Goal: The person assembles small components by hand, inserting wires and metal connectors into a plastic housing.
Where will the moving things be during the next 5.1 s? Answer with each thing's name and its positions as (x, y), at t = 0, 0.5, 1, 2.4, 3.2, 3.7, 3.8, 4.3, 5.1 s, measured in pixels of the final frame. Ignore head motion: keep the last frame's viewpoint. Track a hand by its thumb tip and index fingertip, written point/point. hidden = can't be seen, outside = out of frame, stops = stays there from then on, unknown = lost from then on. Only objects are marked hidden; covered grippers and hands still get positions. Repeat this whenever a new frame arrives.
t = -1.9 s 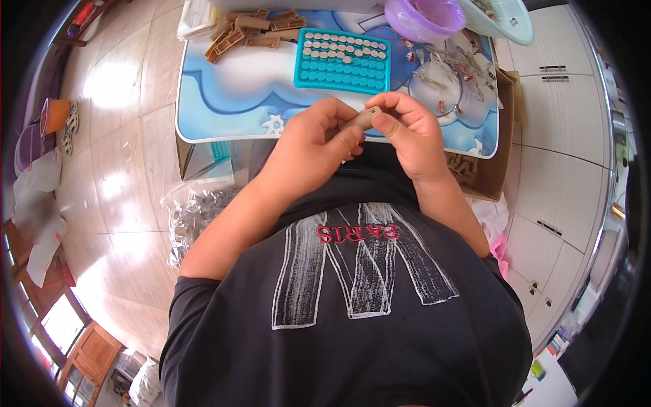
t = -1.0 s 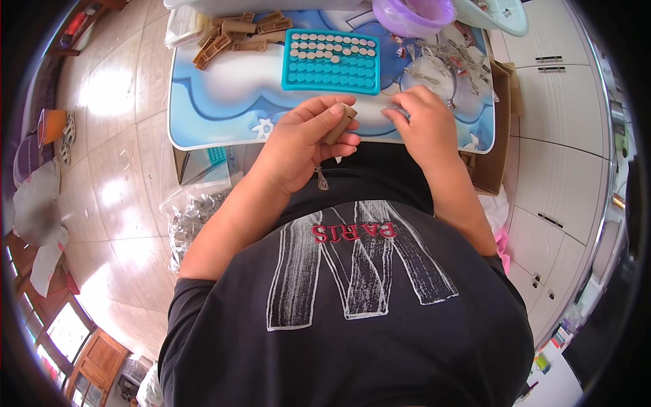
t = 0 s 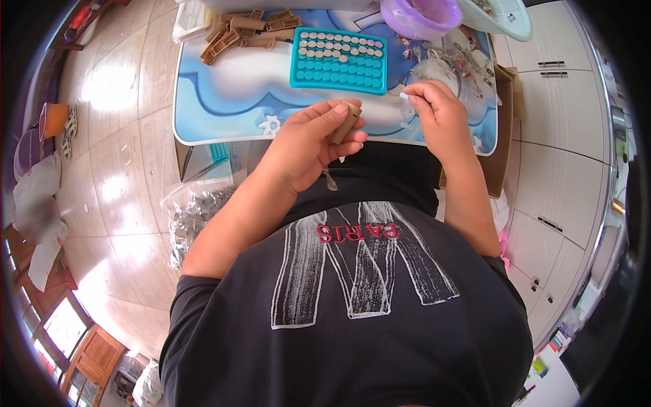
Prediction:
brown cork-shaped light with LED wire: (345, 124) (345, 124) (350, 125) (476, 135) hidden hidden hidden hidden hidden
brown plastic housing base: hidden hidden hidden hidden (229, 40) (297, 91) (304, 91) (360, 145) (368, 119)
bundled LED wire string: hidden hidden hidden hidden hidden (431, 78) (435, 80) (440, 77) (380, 124)
small clear plastic tab: (405, 96) (361, 115) (363, 117) hidden hidden hidden hidden hidden hidden
left hand: (340, 105)/(357, 105) (338, 105)/(358, 113) (345, 105)/(366, 113) (285, 49)/(273, 33) (237, 34)/(229, 31) (308, 91)/(312, 81) (316, 92)/(321, 87) (379, 113)/(393, 121) (372, 129)/(374, 137)
right hand: (412, 100)/(410, 92) (374, 122)/(373, 99) (374, 121)/(377, 101) (484, 147)/(476, 118) (490, 122)/(492, 122) (432, 86)/(440, 78) (433, 84)/(439, 77) (448, 97)/(449, 91) (386, 120)/(390, 112)

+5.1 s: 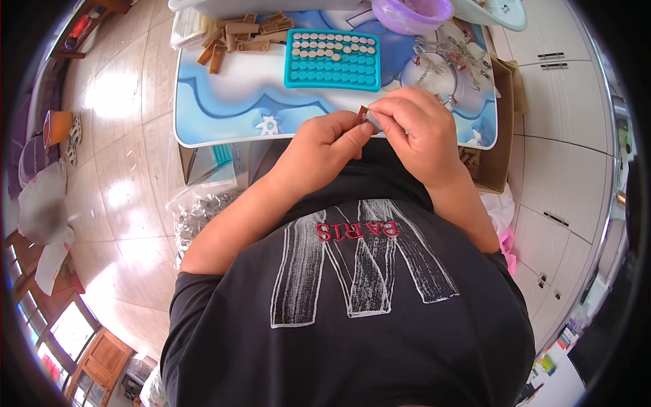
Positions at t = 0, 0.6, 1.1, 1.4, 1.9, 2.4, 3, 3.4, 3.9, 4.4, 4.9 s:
brown plastic housing base: (361, 116) (360, 115) (347, 112) (338, 110) (345, 119) (343, 121) (331, 106) (328, 105) (331, 110) (334, 119) (308, 99)
bundled LED wire string: (372, 120) (368, 120) (346, 142) (356, 173) (357, 169) (352, 172) (345, 163) (341, 157) (334, 164) (320, 168) (312, 144)
left hand: (365, 125)/(368, 133) (368, 129)/(362, 139) (304, 100)/(331, 98) (321, 88)/(346, 82) (329, 93)/(358, 90) (335, 97)/(356, 94) (323, 87)/(332, 81) (316, 88)/(331, 79) (317, 90)/(332, 86) (330, 103)/(343, 98) (299, 83)/(316, 81)
right hand: (379, 115)/(381, 107) (378, 115)/(383, 113) (386, 108)/(390, 105) (356, 110)/(361, 104) (356, 103)/(357, 98) (355, 105)/(357, 100) (347, 127)/(356, 120) (338, 130)/(338, 120) (335, 135)/(335, 117) (346, 106)/(346, 98) (344, 63)/(345, 56)

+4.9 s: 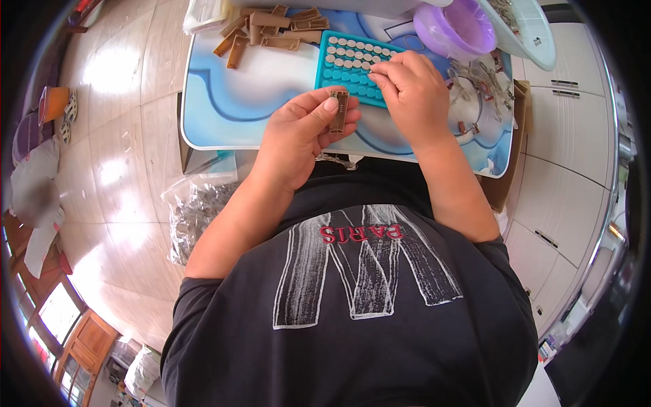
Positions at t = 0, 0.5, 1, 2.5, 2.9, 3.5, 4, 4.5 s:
brown plastic housing base: (337, 111) (338, 109) (339, 109) (335, 112) (311, 116) (316, 115) (354, 126) (347, 129)
brown plastic housing cover: (281, 43) (281, 43) (281, 43) (281, 43) (281, 43) (342, 91) (370, 129) (359, 132)
bundled LED wire string: (336, 161) (336, 159) (336, 158) (336, 160) (309, 164) (315, 170) (341, 183) (344, 186)
silver button battery: (370, 72) (338, 100) (340, 98) hidden hidden hidden hidden hidden
silver button battery: (366, 65) (366, 65) (365, 64) hidden hidden (319, 105) (359, 119) hidden
silver button battery: (357, 64) (357, 64) (357, 64) (336, 97) (329, 98) (319, 100) (361, 114) hidden
left hand: (331, 94)/(345, 92) (332, 95)/(345, 89) (331, 94)/(345, 89) (332, 94)/(345, 90) (308, 93)/(323, 95) (305, 93)/(328, 92) (346, 106)/(365, 106) (335, 106)/(365, 106)
right hand: (376, 76)/(380, 70) (349, 105)/(356, 100) (372, 70)/(375, 62) (348, 101)/(352, 98) (319, 56)/(321, 47) (364, 75)/(354, 71) (362, 146)/(377, 106) (355, 155)/(366, 106)

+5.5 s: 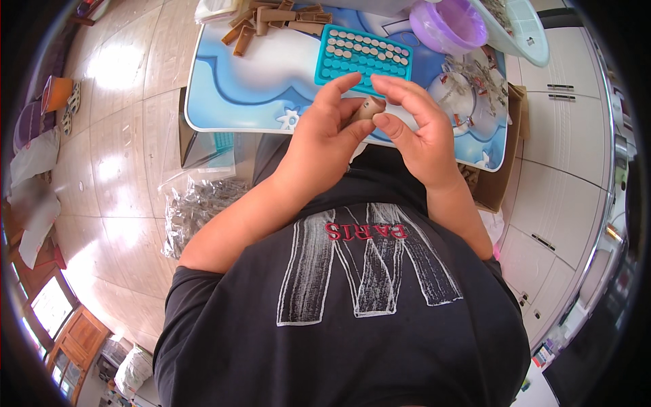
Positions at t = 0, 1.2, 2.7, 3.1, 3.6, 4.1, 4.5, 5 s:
brown plastic housing base: (363, 113) (365, 127) hidden (362, 128) (365, 131) (371, 129) stops
brown plastic housing cover: (368, 110) (370, 129) hidden (366, 129) (369, 132) (374, 130) stops
bundled LED wire string: hidden (340, 179) hidden (347, 182) (358, 182) (363, 178) (367, 182) (367, 183)
small clear plastic tab: hidden (428, 123) (418, 118) (427, 111) (395, 118) (384, 115) (383, 123) (385, 122)
left hand: (370, 118)/(360, 83) (369, 108)/(386, 108) unknown
right hand: (373, 121)/(380, 84) (431, 124)/(431, 115) (426, 121)/(423, 112) (428, 111)/(428, 105) (403, 117)/(404, 112) (388, 122)/(391, 114) (389, 123)/(395, 119) (391, 121)/(399, 121)

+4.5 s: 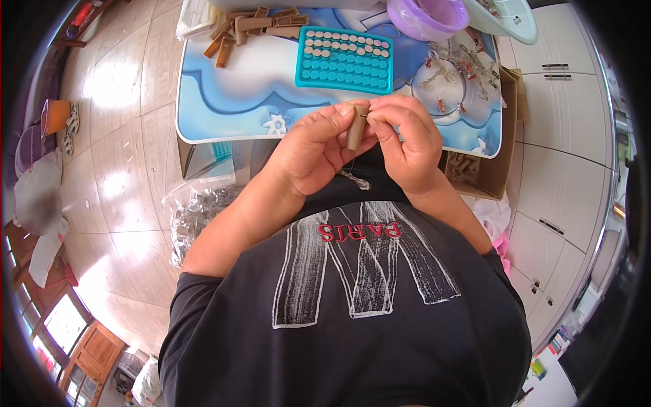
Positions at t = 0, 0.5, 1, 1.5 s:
brown plastic housing base: (356, 127) (357, 127) (359, 128) (372, 139)
brown plastic housing cover: (359, 128) (361, 128) (361, 129) (376, 141)
bundled LED wire string: (355, 179) (356, 180) (357, 182) (343, 187)
left hand: (349, 102)/(372, 109) (350, 103)/(373, 107) (349, 105)/(376, 109) (365, 112)/(381, 122)
right hand: (373, 118)/(378, 113) (374, 115)/(381, 114) (371, 113)/(378, 114) (390, 128)/(382, 109)

